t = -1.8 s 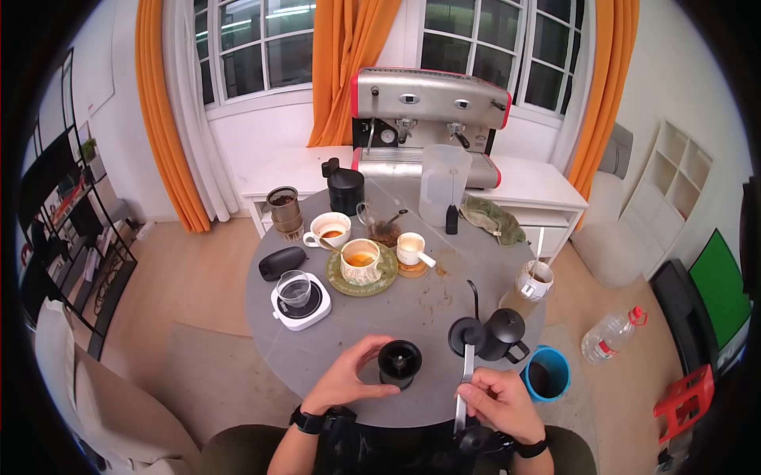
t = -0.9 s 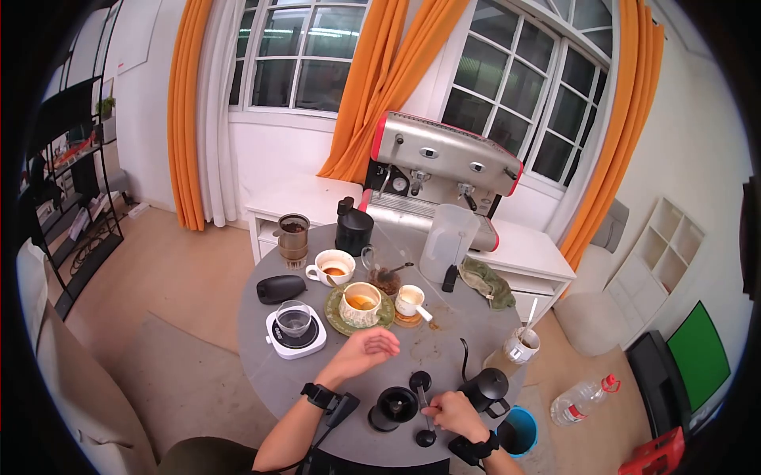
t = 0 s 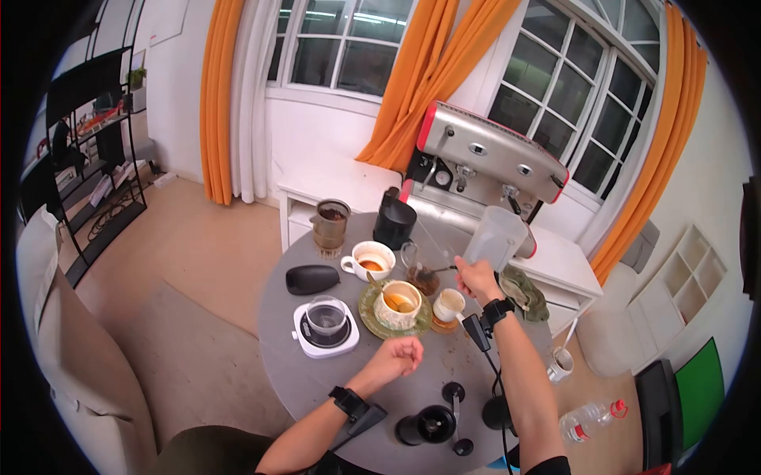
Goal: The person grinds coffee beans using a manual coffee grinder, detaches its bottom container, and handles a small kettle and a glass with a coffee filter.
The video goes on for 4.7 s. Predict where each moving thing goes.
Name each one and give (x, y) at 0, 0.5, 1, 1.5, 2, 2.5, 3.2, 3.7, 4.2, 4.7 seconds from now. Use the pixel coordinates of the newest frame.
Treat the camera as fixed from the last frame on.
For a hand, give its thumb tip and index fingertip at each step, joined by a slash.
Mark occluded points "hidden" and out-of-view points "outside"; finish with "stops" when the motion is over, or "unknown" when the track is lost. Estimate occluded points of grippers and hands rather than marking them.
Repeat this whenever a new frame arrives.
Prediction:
grinder lid with crank handle: (458, 418) (458, 418) (458, 418) (458, 418) (458, 418) (458, 418) (458, 418) (454, 420) (499, 431) (460, 455)
black coffee scoop: (441, 270) (444, 264) (487, 304) (478, 421) (511, 309) (445, 262) (448, 270) stops
left hand: (411, 366)/(420, 358) (414, 370)/(423, 361) (412, 370)/(419, 362) (411, 368)/(418, 360) (410, 367)/(417, 359) (409, 369)/(417, 360) (410, 366)/(416, 356) (410, 390)/(418, 376) (410, 434)/(432, 384) (427, 451)/(449, 391)
right hand: (456, 257)/(459, 279) (464, 268)/(463, 275) (530, 323)/(526, 344) (517, 443)/(519, 447) (550, 338)/(538, 360) (465, 257)/(458, 268) (460, 425)/(472, 422) (452, 422)/(461, 423) (491, 436)/(482, 449) (454, 461)/(455, 474)

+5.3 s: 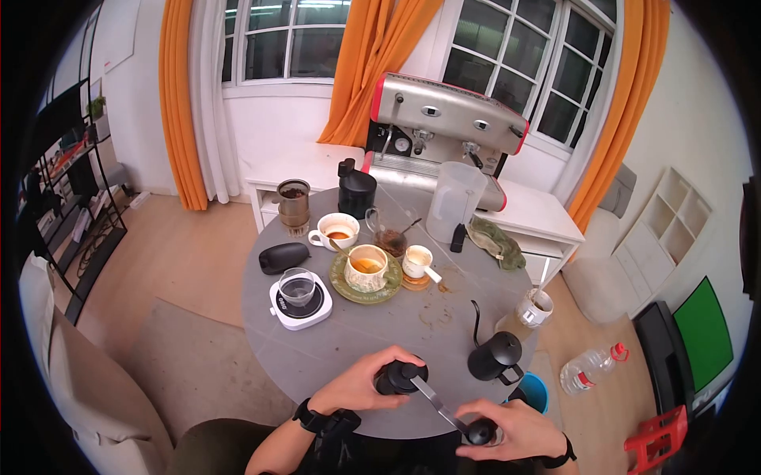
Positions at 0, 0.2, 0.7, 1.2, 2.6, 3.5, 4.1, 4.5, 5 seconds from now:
grinder lid with crank handle: (435, 400) (444, 386) (414, 333) (311, 393) (415, 396) (331, 411) (427, 342) (316, 381) (444, 369)
left hand: (407, 400)/(421, 364) (405, 400)/(415, 363) (403, 399)/(419, 372) (403, 386)/(410, 372) (409, 399)/(421, 373) (401, 403)/(413, 380) (400, 400)/(418, 374) (401, 395)/(403, 375) (406, 402)/(423, 375)
right hand: (460, 453)/(460, 420) (483, 404)/(490, 391) (408, 307)/(412, 294) (314, 406)/(304, 388) (436, 474)/(411, 463) (334, 427)/(313, 406) (454, 320)/(447, 303) (332, 397)/(314, 377) (504, 381)/(485, 367)

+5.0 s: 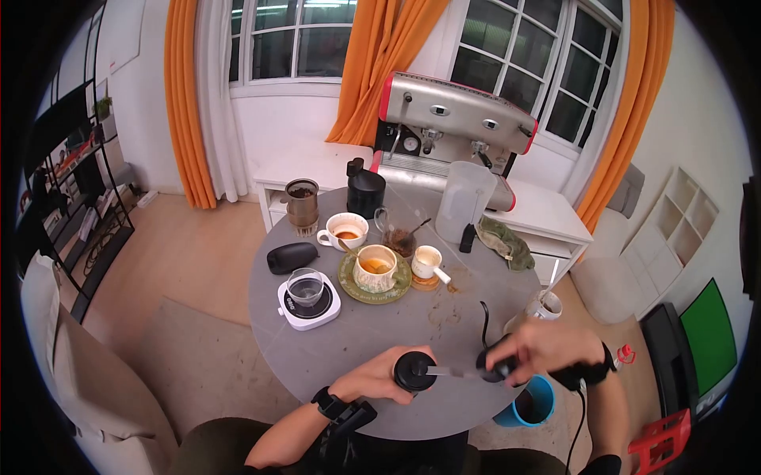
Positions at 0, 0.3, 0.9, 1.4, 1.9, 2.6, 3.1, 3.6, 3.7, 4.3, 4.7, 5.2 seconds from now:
grinder lid with crank handle: (453, 372) (403, 332) (449, 394) (387, 336) (446, 399) (376, 362) (458, 387) (383, 340) (375, 362) (432, 410) (416, 408) (426, 410)
left hand: (414, 404)/(431, 377) (413, 404)/(430, 374) (413, 401)/(430, 375) (413, 404)/(429, 377) (414, 399)/(434, 376) (403, 403)/(410, 386) (416, 401)/(436, 378) (413, 404)/(432, 379) (413, 406)/(428, 383) (417, 404)/(438, 378) (414, 404)/(436, 378) (420, 400)/(433, 373)
right hand: (512, 384)/(494, 370) (388, 302)/(394, 287) (506, 429)/(478, 419) (360, 317)/(365, 304) (496, 445)/(462, 444) (342, 366)/(330, 348) (516, 419)/(492, 405) (356, 330)/(348, 307) (338, 368)/(324, 346) outside/(427, 461) (446, 425)/(429, 397) (424, 414)/(413, 401)

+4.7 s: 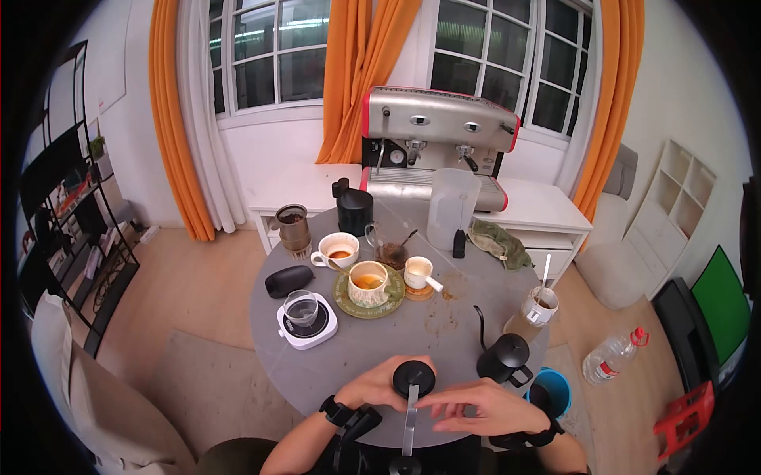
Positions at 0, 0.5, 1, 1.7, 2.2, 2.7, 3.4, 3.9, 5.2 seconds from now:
black coffee grinder body: (411, 381) (409, 379) (406, 383) (394, 370) (401, 358) (407, 351) (408, 352) (395, 350) (403, 384)
grinder lid with crank handle: (411, 416) (420, 417) (426, 414) (410, 399) (431, 387) (441, 381) (442, 383) (422, 376) (426, 409)
clear grinder bottom container: hidden hidden hidden (414, 393) (408, 392) (421, 392) (421, 389) (435, 384) (516, 389)
left hand: (409, 411)/(430, 385) (415, 407)/(426, 380) (415, 411)/(420, 380) (420, 401)/(418, 378) (435, 385)/(426, 359) (437, 379)/(428, 353) (445, 376)/(436, 360) (429, 378)/(419, 348) (405, 410)/(415, 369)
right hand: (436, 430)/(418, 404) (416, 420)/(405, 408) (436, 406)/(432, 380) (399, 416)/(410, 378) (399, 400)/(419, 366) (404, 401)/(424, 367) (407, 395)/(435, 368) (422, 398)/(440, 372) (502, 402)/(520, 371)

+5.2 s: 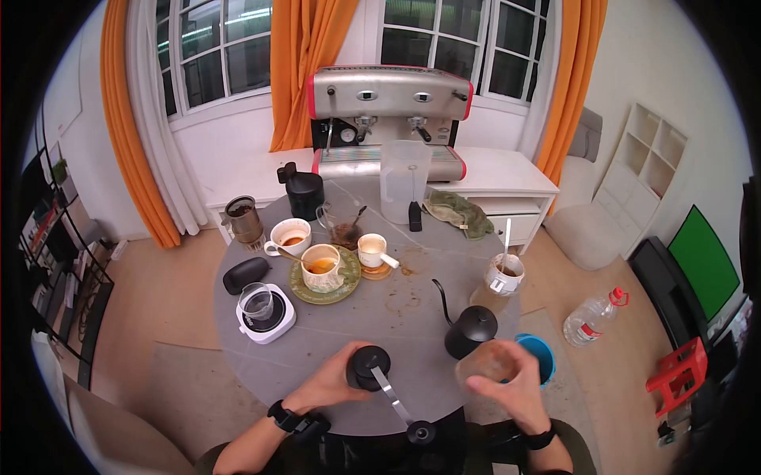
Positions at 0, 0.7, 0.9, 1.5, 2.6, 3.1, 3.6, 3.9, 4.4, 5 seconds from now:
clear grinder bottom container: (484, 367) (513, 257) (514, 255) (478, 326) (416, 362) stops
black gooseneck kettle: (471, 331) (471, 331) (471, 331) (471, 331) (472, 333) (492, 324) (571, 288) (571, 296) (571, 297) (571, 291)
left hand: (372, 397)/(375, 354) (352, 305)/(345, 279) (353, 306)/(346, 283) (354, 310)/(350, 291) (364, 313)/(358, 297) (357, 312)/(354, 297) stops
right hand: (468, 383)/(486, 347) (517, 258)/(514, 251) (519, 256)/(511, 246) (458, 345)/(481, 304) (488, 341)/(504, 333) (519, 330)/(519, 344) (599, 283)/(602, 301) (595, 287)/(599, 304) (593, 288)/(598, 304) (606, 292)/(606, 304)

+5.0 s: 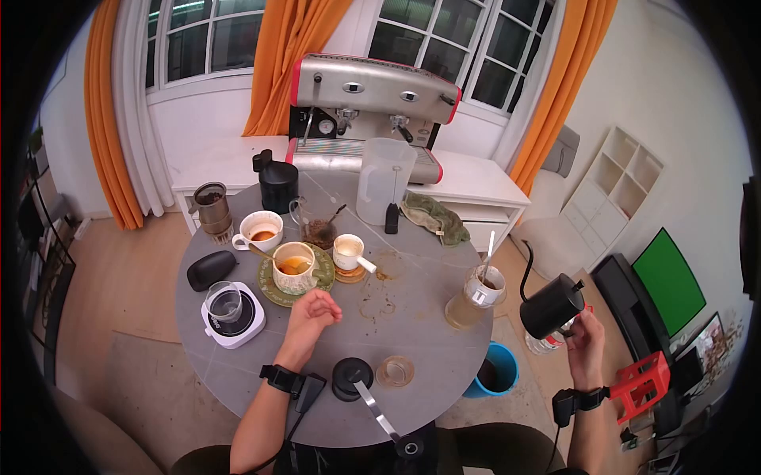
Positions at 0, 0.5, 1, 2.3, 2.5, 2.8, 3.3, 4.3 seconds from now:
black gooseneck kettle: (552, 306) (449, 339) stops
drinking glass of coffee: (465, 309) (465, 309) (465, 309) (489, 292) (480, 265) (413, 266) (362, 225) (327, 218)
white coffee filter in holder with stirrer: (484, 286) (484, 286) (484, 286) (498, 262) (488, 230) (427, 211) (354, 145) (302, 174)
left hand: (333, 321)/(333, 304) (329, 319)/(329, 303) (331, 318)/(330, 302) (373, 295)/(376, 267) (442, 274)/(433, 205) (453, 251)/(421, 163) (380, 185)/(332, 97) (329, 206)/(289, 134)
right hand: (586, 310)/(586, 321) (478, 346)/(482, 362) (466, 350)/(469, 365) (474, 300)/(483, 269) (466, 279)/(470, 244) (403, 279)/(404, 230) (371, 254)/(369, 209) (355, 227)/(342, 219)

